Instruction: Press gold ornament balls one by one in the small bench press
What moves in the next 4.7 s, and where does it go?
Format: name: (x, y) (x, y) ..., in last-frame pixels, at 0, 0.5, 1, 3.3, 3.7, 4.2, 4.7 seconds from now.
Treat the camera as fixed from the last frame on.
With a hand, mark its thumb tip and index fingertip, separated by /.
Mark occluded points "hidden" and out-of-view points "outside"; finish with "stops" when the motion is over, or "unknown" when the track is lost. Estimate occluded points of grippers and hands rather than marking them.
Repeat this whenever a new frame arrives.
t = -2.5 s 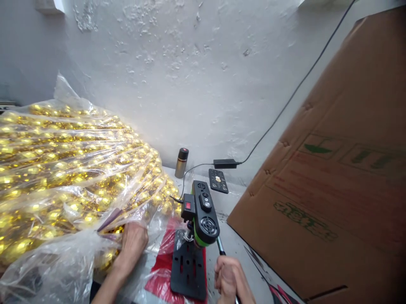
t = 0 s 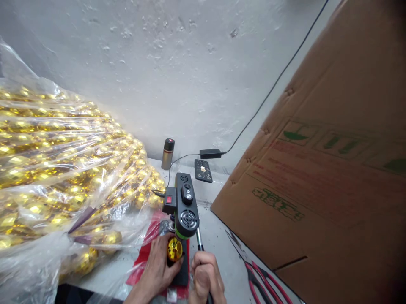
gold ornament ball: hidden hidden hidden (143, 212) (163, 243) (172, 248) (174, 249)
left hand: (179, 257)/(175, 238) (178, 257)/(176, 240) (177, 257)/(175, 239) (151, 210)/(148, 207) (168, 242)/(164, 231) (176, 255)/(175, 236) (177, 256)/(175, 237)

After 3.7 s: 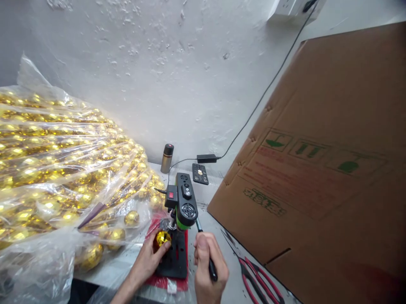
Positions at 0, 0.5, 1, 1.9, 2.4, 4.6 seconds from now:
gold ornament ball: (163, 241) (172, 245) (173, 247) (174, 247) (175, 246) hidden
left hand: (168, 239)/(164, 230) (176, 251)/(174, 235) (177, 253)/(175, 236) (177, 254)/(176, 238) (179, 254)/(176, 238) (158, 224)/(154, 212)
right hand: (202, 239)/(193, 253) (204, 242)/(194, 254) (200, 250)/(190, 265) (201, 253)/(189, 271) (200, 254)/(190, 271) (202, 237)/(192, 255)

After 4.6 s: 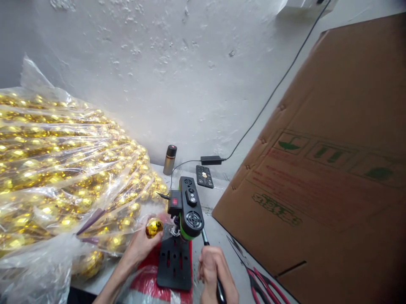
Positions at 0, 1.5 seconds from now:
gold ornament ball: (154, 228) (171, 250)
left hand: (161, 230)/(156, 217) (179, 256)/(171, 237)

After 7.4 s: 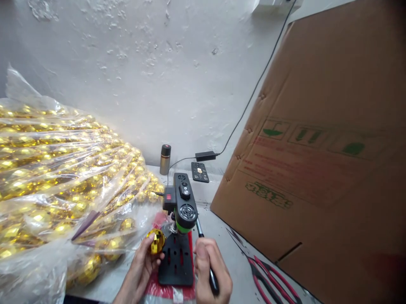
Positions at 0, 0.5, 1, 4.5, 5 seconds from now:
gold ornament ball: (156, 241) (170, 246) (171, 252) (177, 281) hidden
gold ornament ball: (128, 226) (128, 226) (128, 226) (128, 226) (141, 232)
left hand: (157, 233)/(156, 237) (176, 249)/(172, 235) (176, 256)/(174, 240) (179, 280)/(179, 263) (129, 227)/(134, 220)

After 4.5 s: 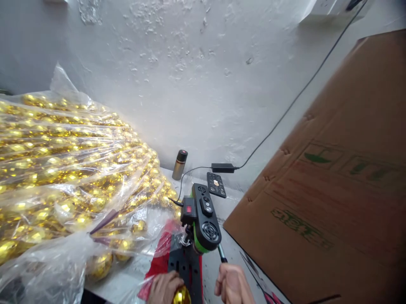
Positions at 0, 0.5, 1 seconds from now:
gold ornament ball: (139, 228) (152, 238) (167, 249)
left hand: (183, 296)/(184, 277) (139, 227)/(144, 221) (170, 244)/(168, 237)

